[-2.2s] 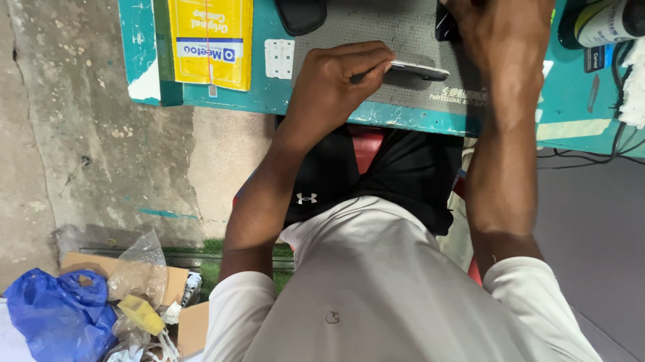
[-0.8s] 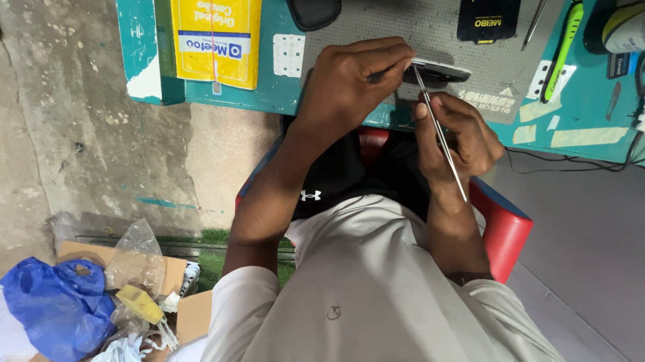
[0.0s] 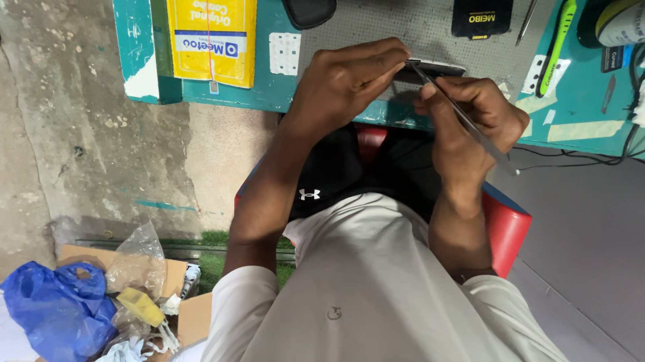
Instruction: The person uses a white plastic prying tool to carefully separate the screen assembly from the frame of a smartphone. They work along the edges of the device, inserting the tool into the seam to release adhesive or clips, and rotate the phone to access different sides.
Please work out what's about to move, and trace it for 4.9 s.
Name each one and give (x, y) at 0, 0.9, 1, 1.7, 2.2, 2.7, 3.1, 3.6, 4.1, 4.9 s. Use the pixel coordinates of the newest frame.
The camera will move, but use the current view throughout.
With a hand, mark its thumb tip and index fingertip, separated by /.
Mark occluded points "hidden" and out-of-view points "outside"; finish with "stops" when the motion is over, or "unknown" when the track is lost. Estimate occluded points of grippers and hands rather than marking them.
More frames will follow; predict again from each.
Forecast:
white-rimmed smartphone: (417, 68) (416, 67) (422, 53) (421, 60) (415, 60) stops
metal tweezers: (465, 119) (481, 111) (473, 97) (471, 79) (462, 79) (460, 78) (457, 79) (452, 70) (451, 76) (448, 71)
left hand: (399, 68)/(404, 55) (403, 76)/(407, 58) (404, 77)/(409, 57) (405, 70)/(407, 52) (405, 68)/(408, 48) (402, 71)/(406, 45) stops
right hand: (432, 83)/(440, 89) (451, 85)/(463, 65) (435, 73)/(449, 53) (430, 72)/(445, 54) (425, 70)/(434, 55) (427, 65)/(429, 57) (433, 64)/(427, 54) (434, 60)/(429, 52) (433, 60)/(440, 59) (436, 55)/(441, 58)

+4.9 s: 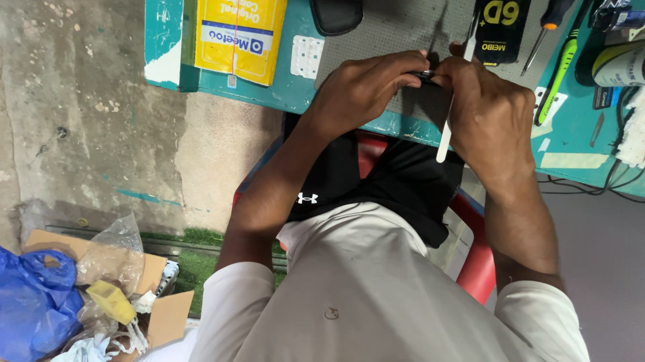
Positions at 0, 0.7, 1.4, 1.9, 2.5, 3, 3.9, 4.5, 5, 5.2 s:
white-rimmed smartphone: (424, 73) (423, 74) (430, 70) (430, 72) (429, 73) (449, 75) (399, 76) (325, 63) stops
metal tweezers: (458, 88) (464, 102) (456, 75) (505, 67) (507, 80) (554, 126) (577, 108) (535, 90) (544, 91) (535, 92)
left hand: (415, 84)/(420, 59) (417, 85)/(418, 62) (412, 76)/(422, 67) (412, 76)/(416, 67) (415, 81)/(424, 61) (414, 72)/(415, 34) (394, 56)/(426, 34) (323, 38)/(355, 13) (320, 40)/(355, 19) (322, 40)/(358, 20)
right hand: (447, 73)/(452, 77) (437, 73)/(443, 64) (454, 63)/(442, 53) (459, 56)/(471, 51) (435, 59)/(469, 44) (462, 87)/(479, 97) (506, 113)/(501, 83) (497, 109)/(495, 72) (506, 107)/(522, 71) (502, 108)/(520, 72)

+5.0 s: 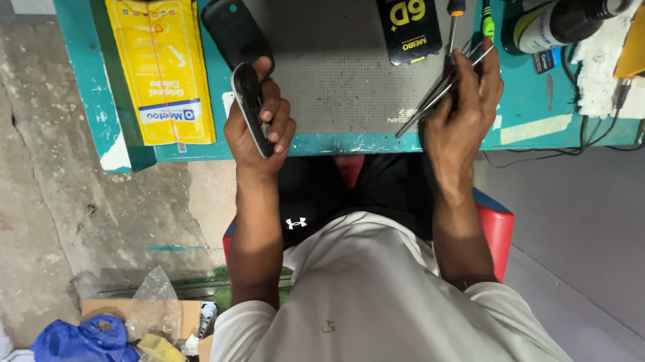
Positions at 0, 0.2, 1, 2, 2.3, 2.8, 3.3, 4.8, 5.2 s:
white-rimmed smartphone: (253, 110) (254, 110) (251, 111) (255, 111) (260, 111) (296, 108) (303, 109) (301, 98) (305, 97)
black 6D screen protector pack: (407, 18) (407, 18) (402, 15) (361, 14) stops
left hand: (239, 91)/(267, 62) (241, 90)/(269, 62) (242, 95)/(264, 63) (244, 92)/(268, 63) (244, 93)/(272, 64) (272, 98)/(296, 71) (286, 106)/(302, 75) (290, 102)/(301, 71) (304, 104)/(306, 74)
right hand: (457, 94)/(457, 56) (453, 96)/(457, 57) (376, 64)/(393, 38) (465, 54)/(470, 44) (444, 63)/(444, 47) (351, 103)/(355, 96) (317, 114)/(322, 107) (310, 115)/(311, 107) (309, 113)/(327, 112)

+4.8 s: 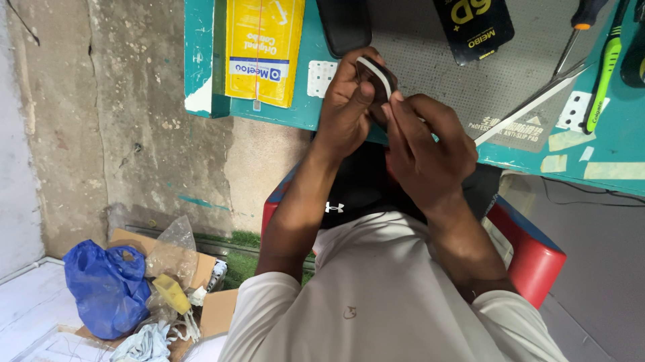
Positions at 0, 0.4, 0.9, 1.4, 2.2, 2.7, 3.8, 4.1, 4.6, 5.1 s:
white-rimmed smartphone: (378, 86) (382, 87) (374, 81) (372, 83) (377, 94) (404, 124) (441, 171) stops
left hand: (364, 88)/(379, 60) (376, 94)/(382, 64) (358, 60)/(380, 42) (358, 63)/(385, 53) (364, 72)/(389, 64) (401, 99)/(430, 94) (452, 193)/(451, 153) (453, 192)/(448, 156) (452, 193)/(448, 160) (448, 188)/(442, 159)
right hand: (385, 105)/(394, 97) (386, 104)/(406, 106) (362, 103)/(385, 78) (359, 111)/(385, 82) (369, 107)/(386, 87) (405, 119)/(411, 89) (474, 184)/(474, 159) (472, 180)/(473, 158) (470, 180)/(474, 156) (463, 176)/(473, 155)

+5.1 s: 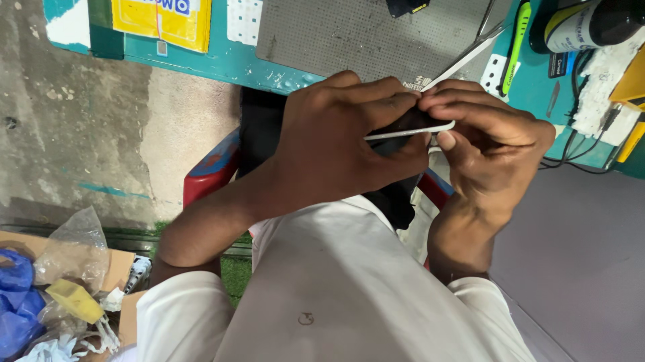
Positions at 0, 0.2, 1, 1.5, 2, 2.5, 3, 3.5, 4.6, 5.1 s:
white-rimmed smartphone: (405, 125) (402, 124) (393, 117) (388, 121) (393, 122) (404, 120) (413, 126) (411, 123) (444, 107) (441, 104)
left hand: (417, 141)/(410, 108) (414, 138)/(408, 106) (401, 131)/(403, 100) (402, 131)/(401, 100) (406, 140)/(409, 101) (416, 146)/(422, 97) (426, 148)/(425, 97) (425, 144)/(424, 94) (447, 130)/(450, 76) (444, 131)/(447, 76)
right hand: (429, 130)/(440, 105) (422, 128)/(435, 108) (420, 125)/(426, 104) (410, 125)/(422, 106) (414, 126)/(425, 106) (423, 146)/(431, 124) (427, 152)/(443, 121) (435, 142)/(446, 97) (464, 136)/(482, 84) (458, 133)/(469, 94)

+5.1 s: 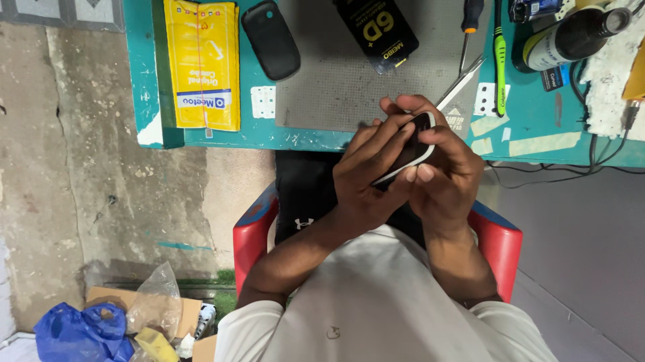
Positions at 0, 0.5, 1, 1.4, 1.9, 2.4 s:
white-rimmed smartphone: (404, 151) (403, 153) (395, 142) (400, 132) (410, 72) hidden
left hand: (417, 170)/(408, 129) (410, 172)/(405, 133) (402, 155)/(399, 119) (399, 151)/(399, 114) (365, 130)/(360, 95) (334, 100)/(332, 85)
right hand: (420, 172)/(419, 143) (412, 174)/(415, 155) (410, 155)/(410, 125) (408, 148)/(409, 114) (427, 38)/(427, 20) (420, 25)/(406, 0)

